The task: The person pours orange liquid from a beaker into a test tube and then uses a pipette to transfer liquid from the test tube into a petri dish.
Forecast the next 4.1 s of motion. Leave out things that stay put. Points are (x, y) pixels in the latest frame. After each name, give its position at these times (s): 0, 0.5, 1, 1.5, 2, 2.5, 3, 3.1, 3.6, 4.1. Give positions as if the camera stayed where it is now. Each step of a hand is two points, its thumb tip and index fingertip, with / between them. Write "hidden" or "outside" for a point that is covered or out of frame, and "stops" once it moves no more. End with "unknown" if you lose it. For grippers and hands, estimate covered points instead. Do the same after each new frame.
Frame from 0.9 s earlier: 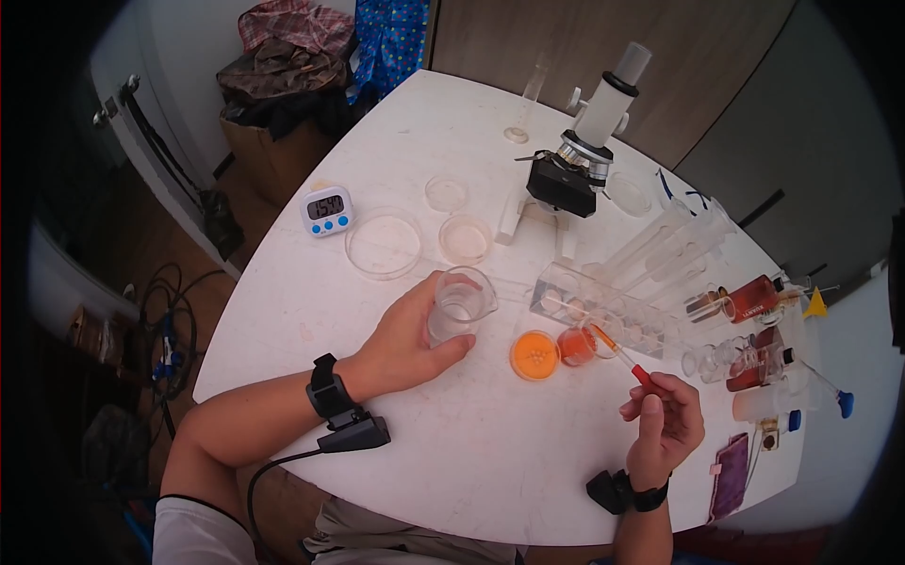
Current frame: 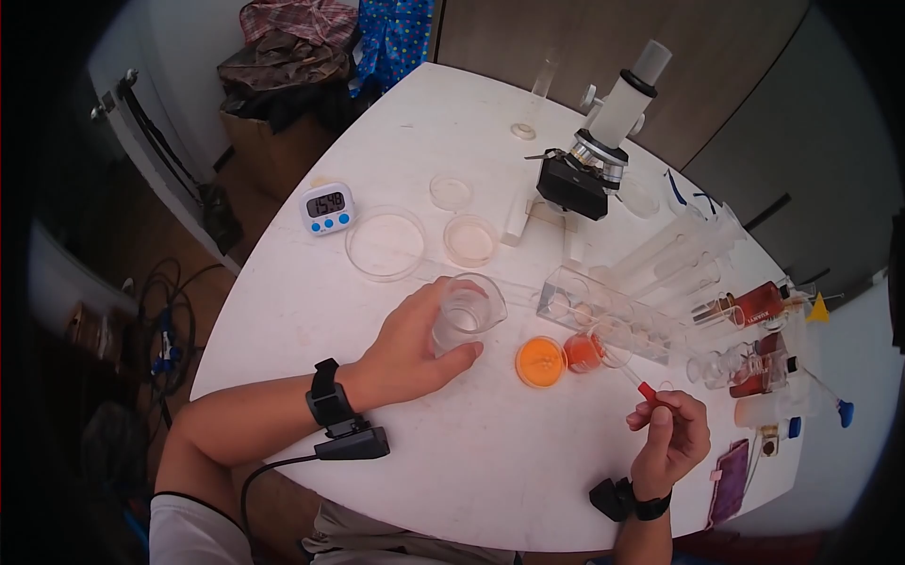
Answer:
glass dropper pipette with red bulb: (635, 380) (639, 383) (574, 390) (571, 392) (572, 393) (594, 389) (656, 375) (652, 375) (647, 378) (638, 376)
right hand: (661, 407)/(660, 392) (655, 425)/(663, 401) (595, 424)/(594, 401) (594, 421)/(589, 406) (593, 421)/(590, 408) (607, 425)/(612, 403) (677, 414)/(684, 389) (677, 412)/(682, 388) (671, 406)/(672, 394) (663, 409)/(668, 389)

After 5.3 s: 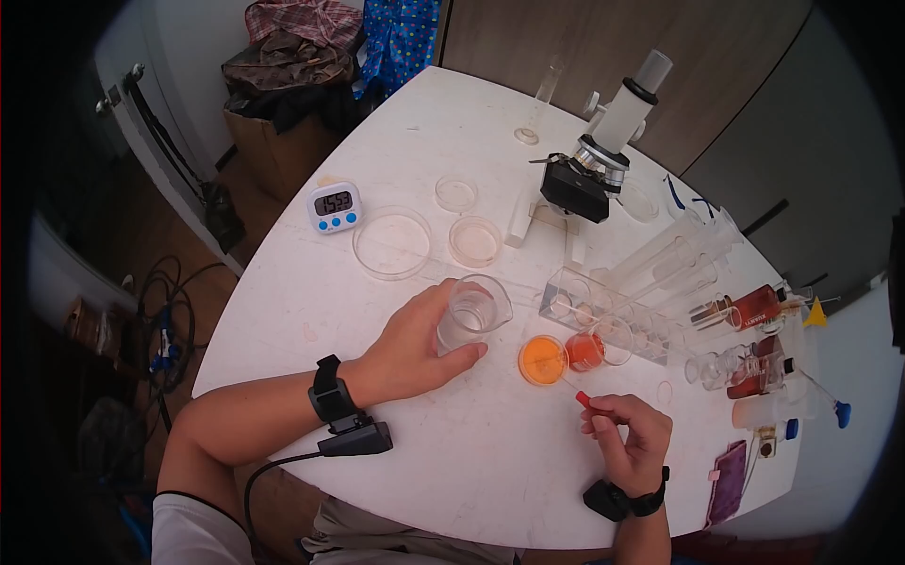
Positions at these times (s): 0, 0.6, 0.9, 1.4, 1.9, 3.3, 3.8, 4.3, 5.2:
glass dropper pipette with red bulb: (574, 388) (572, 394) (571, 392) (569, 389) (618, 392) (596, 388) (574, 390) (573, 389) (642, 377)

